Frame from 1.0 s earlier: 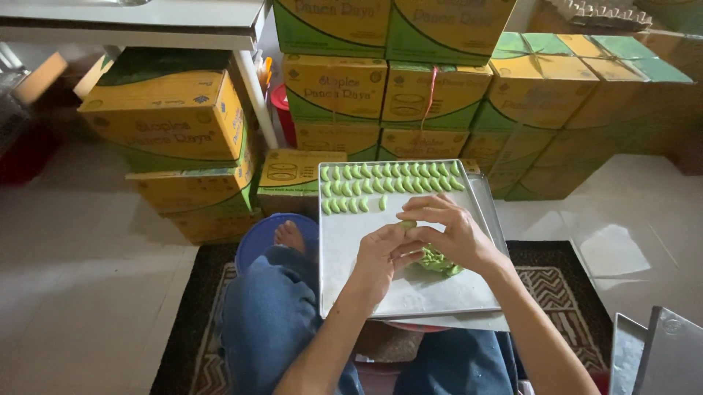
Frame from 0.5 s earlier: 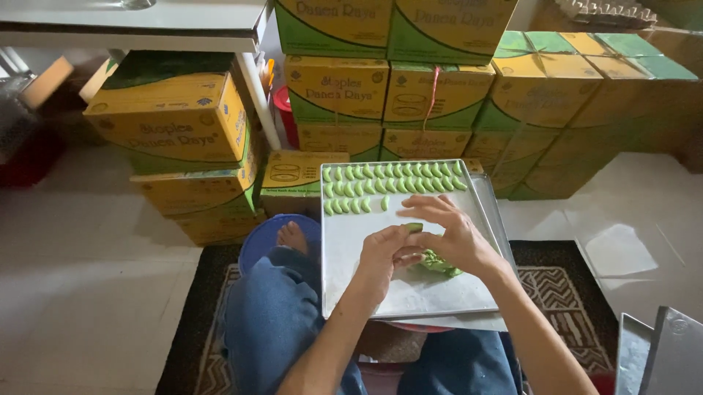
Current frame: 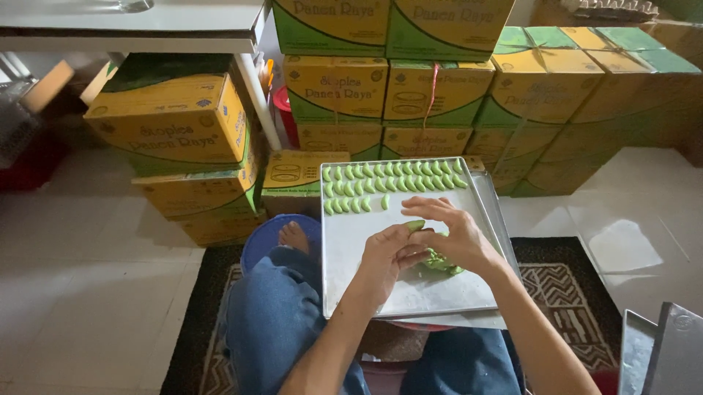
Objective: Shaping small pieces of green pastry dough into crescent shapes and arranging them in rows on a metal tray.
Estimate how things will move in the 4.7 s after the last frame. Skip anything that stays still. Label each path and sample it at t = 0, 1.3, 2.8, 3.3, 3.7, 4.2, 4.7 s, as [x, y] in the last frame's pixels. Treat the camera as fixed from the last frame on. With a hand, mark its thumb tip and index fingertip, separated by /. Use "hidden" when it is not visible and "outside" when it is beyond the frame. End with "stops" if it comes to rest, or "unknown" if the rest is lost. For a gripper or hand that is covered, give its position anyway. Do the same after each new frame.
small green dough crescent: [414, 226] [405, 220] [375, 202] stops
left hand: [407, 224]/[423, 226] [403, 216]/[413, 213] [414, 240]/[413, 225] [411, 238]/[411, 224] [411, 239]/[411, 225] [411, 238]/[412, 225] [402, 239]/[404, 228]
right hand: [412, 239]/[402, 214] [408, 219]/[405, 203] [374, 196]/[372, 192] [384, 192]/[381, 187] [387, 210]/[387, 194] [388, 208]/[385, 194] [366, 236]/[353, 222]

